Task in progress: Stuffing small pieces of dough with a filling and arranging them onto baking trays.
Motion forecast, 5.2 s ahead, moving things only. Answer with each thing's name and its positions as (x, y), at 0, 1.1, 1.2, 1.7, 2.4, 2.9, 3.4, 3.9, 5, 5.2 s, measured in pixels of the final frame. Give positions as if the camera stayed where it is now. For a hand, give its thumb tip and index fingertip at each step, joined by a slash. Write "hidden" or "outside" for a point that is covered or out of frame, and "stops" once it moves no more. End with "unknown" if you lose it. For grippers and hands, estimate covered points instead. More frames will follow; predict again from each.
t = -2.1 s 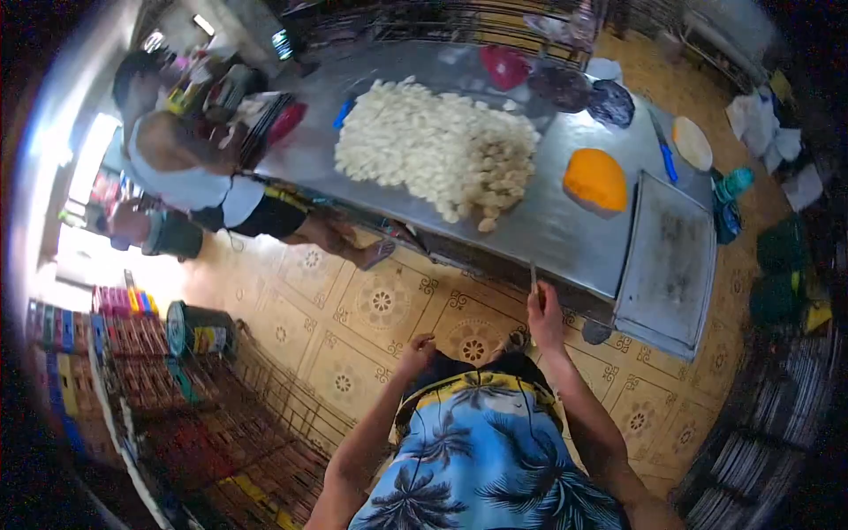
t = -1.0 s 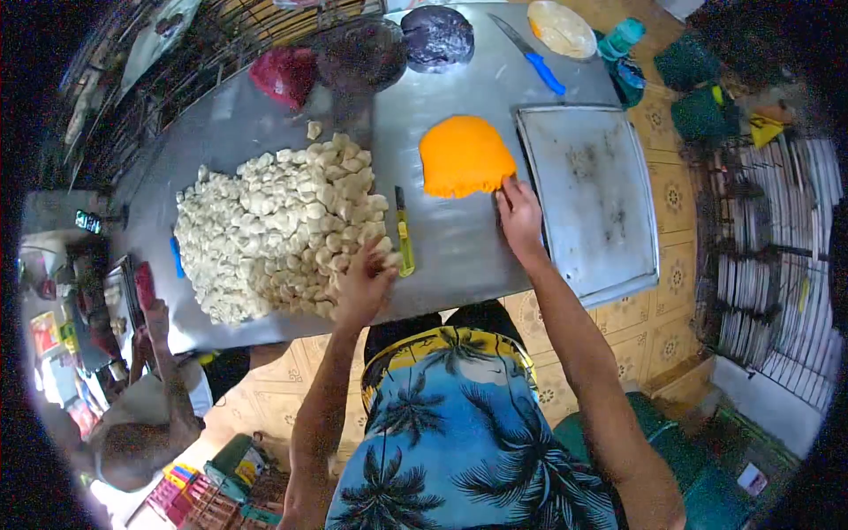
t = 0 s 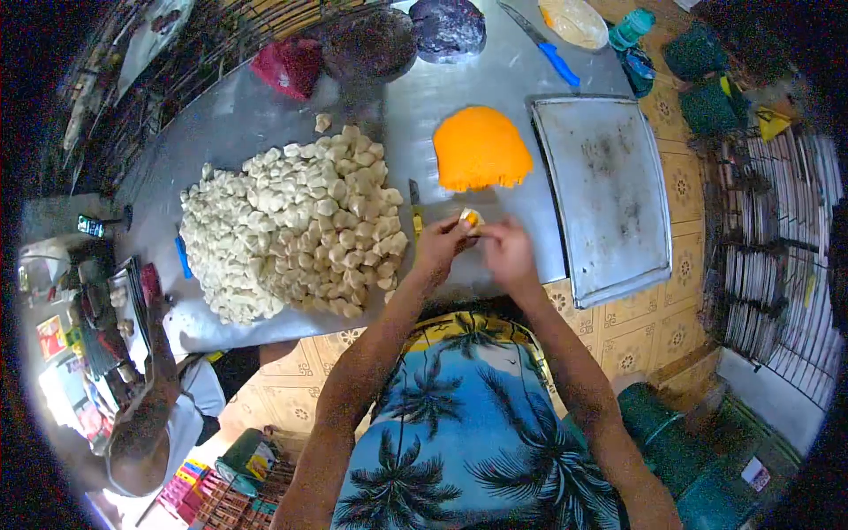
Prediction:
small white dough piece: (469, 220) (493, 239) (495, 240) (493, 232) (562, 125) (570, 123) stops
small white dough piece: hidden hidden hidden hidden hidden hidden (448, 239) (484, 201) (493, 226) (499, 235)
left hand: (467, 220)/(472, 217) (484, 243)/(488, 233) (490, 242)/(495, 225) (489, 237)/(484, 210) (525, 206)/(517, 184) (379, 236)/(370, 223) (448, 250)/(445, 232) (477, 210)/(481, 208) (488, 236)/(488, 231) (489, 240)/(491, 229)
right hand: (492, 232)/(483, 217) (495, 244)/(498, 237) (495, 242)/(499, 238) (498, 236)/(496, 227) (561, 129)/(561, 125) (533, 200)/(534, 193) (506, 188)/(509, 179) (500, 216)/(493, 206) (495, 235)/(493, 227) (500, 237)/(497, 229)

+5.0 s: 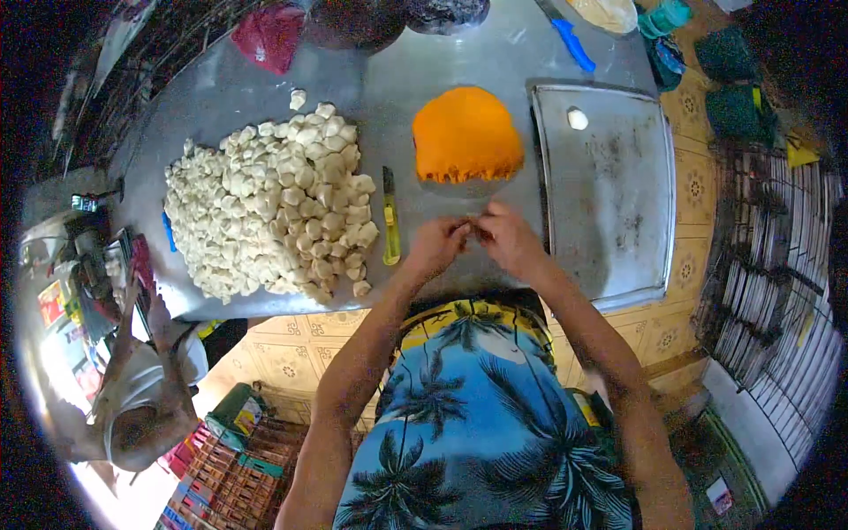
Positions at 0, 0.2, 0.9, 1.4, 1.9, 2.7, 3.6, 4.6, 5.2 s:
small white dough piece: (472, 225) (478, 234) (483, 226) (582, 137) stops
small white dough piece: hidden hidden hidden hidden hidden (445, 228) (459, 223) (481, 236) (507, 213)
pinch of orange filling: hidden hidden hidden hidden hidden (469, 197) (461, 224) hidden hidden
left hand: (468, 231)/(470, 224) (469, 235)/(473, 223) (478, 222)/(470, 196) (472, 204)/(470, 192) (341, 138)/(338, 131) (449, 234)/(448, 228) (459, 227)/(464, 216) (482, 251)/(486, 219) (489, 211)/(484, 194)
right hand: (475, 233)/(475, 223) (483, 232)/(481, 223) (496, 228)/(500, 211) (572, 136)/(579, 131) (520, 218)/(524, 204) (475, 186)/(479, 189) (471, 227)/(470, 209) (481, 233)/(479, 229) (506, 219)/(504, 205)

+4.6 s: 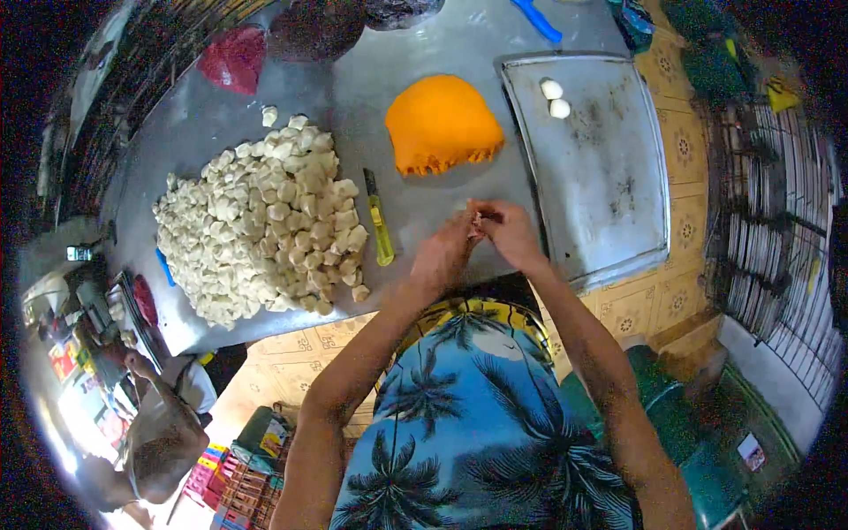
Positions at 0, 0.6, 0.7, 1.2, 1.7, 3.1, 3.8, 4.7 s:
small white dough piece: (476, 223) (496, 197) (519, 168) (582, 98) (572, 89) stops
small white dough piece: hidden hidden hidden hidden (309, 109) (453, 206) (471, 217) (521, 182)
left hand: (479, 238)/(479, 205) (481, 197)/(474, 180) (484, 185)/(480, 174) (369, 153)/(368, 147) (318, 120)/(310, 116) (457, 215)/(457, 201) (468, 220)/(468, 205) (483, 191)/(477, 178)
right hand: (476, 220)/(474, 217) (498, 203)/(495, 189) (520, 170)/(519, 161) (579, 106)/(582, 97) (489, 177)/(489, 165) (463, 211)/(460, 198) (475, 217)/(472, 211) (518, 187)/(518, 173)

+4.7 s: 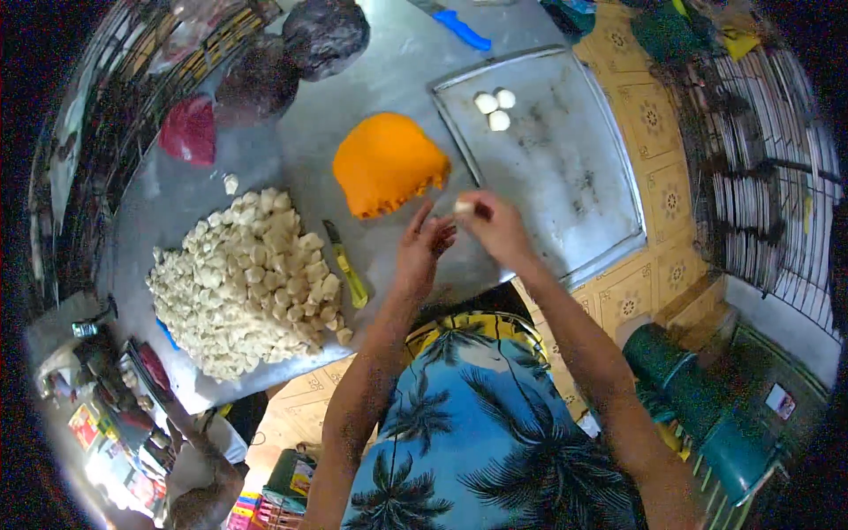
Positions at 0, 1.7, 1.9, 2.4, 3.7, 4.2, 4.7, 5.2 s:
small white dough piece: (464, 207) (510, 114) stops
small white dough piece: hidden (402, 237) (403, 220) (414, 244) (417, 236) (466, 201) (529, 96) (513, 96)
pinch of orange filling: hidden (423, 208) (413, 214) (424, 237) hidden hidden hidden hidden
left hand: (436, 219)/(431, 205) (416, 241)/(418, 238) (412, 223)/(419, 218) (425, 245)/(425, 231) (429, 243)/(417, 212) (454, 220)/(453, 205) (405, 268)/(402, 255) (316, 280)/(310, 267)
right hand: (468, 208)/(467, 194) (436, 208)/(437, 205) (443, 238)/(425, 220) (432, 237)/(428, 223) (431, 230)/(433, 220) (472, 197)/(470, 192) (534, 97)/(538, 87) (440, 200)/(440, 189)

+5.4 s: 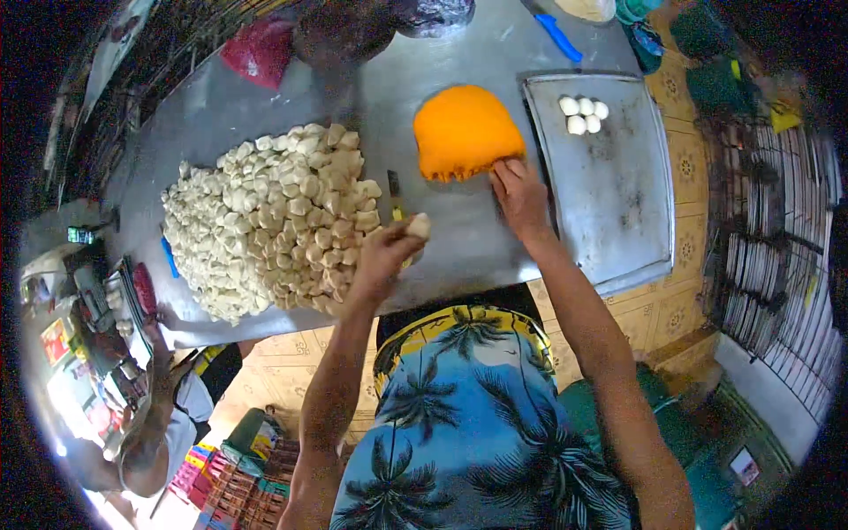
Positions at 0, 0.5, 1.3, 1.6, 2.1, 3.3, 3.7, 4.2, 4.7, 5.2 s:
small white dough piece: (419, 227) (470, 190) (477, 220) (484, 225) (495, 220) (593, 117) (607, 123) stops
small white dough piece: hidden hidden hidden hidden hidden hidden hidden (424, 241) (459, 207) (472, 219)
pinch of orange filling: hidden (471, 185) (473, 213) hidden hidden hidden hidden hidden hidden hidden
pinch of orange filling: hidden hidden hidden hidden hidden hidden hidden hidden (468, 194) (473, 217)
left hand: (418, 239)/(416, 222) (461, 198)/(465, 196) (476, 219)/(478, 208) (479, 224)/(478, 215) (494, 238)/(490, 207) (473, 224)/(473, 210) (381, 248)/(375, 237) (430, 246)/(421, 233) (465, 213)/(464, 209) (473, 223)/(477, 215)
right hand: (495, 176)/(498, 163) (486, 203)/(481, 191) (484, 221)/(481, 205) (487, 221)/(484, 211) (491, 219)/(489, 215) (585, 117)/(590, 108) (555, 172)/(554, 162) (484, 178)/(486, 169) (478, 202)/(474, 204) (479, 221)/(475, 205)

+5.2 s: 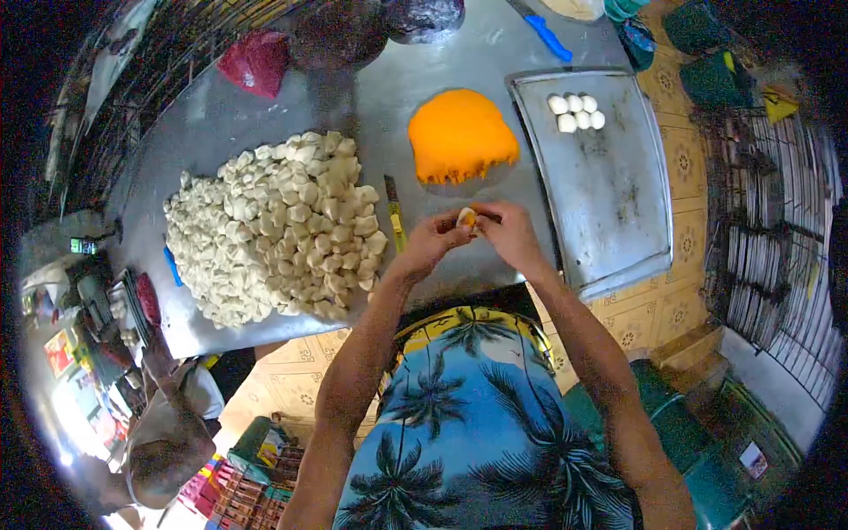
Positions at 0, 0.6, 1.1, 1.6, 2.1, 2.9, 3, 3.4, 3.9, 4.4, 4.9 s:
small white dough piece: (466, 220) (476, 220) (496, 226) (491, 220) (600, 103) (607, 106) stops
small white dough piece: hidden hidden hidden hidden hidden (398, 232) (418, 241) (451, 225) (465, 206) (470, 220) (485, 223)
left hand: (468, 225)/(473, 217) (479, 227)/(479, 219) (495, 242)/(495, 212) (483, 218)/(472, 194) (486, 216)/(480, 202) (400, 243)/(385, 217) (419, 250)/(410, 226) (451, 229)/(451, 223) (460, 207)/(464, 201) (469, 218)/(471, 204) (476, 225)/(482, 217)
right hand: (475, 222)/(471, 206) (481, 224)/(482, 216) (490, 231)/(490, 229) (502, 221)/(502, 208) (595, 102)/(598, 100) (489, 185)/(491, 171) (484, 181)/(486, 169) (477, 197)/(479, 201) (487, 211)/(483, 193) (479, 220)/(479, 206) (490, 227)/(491, 223)

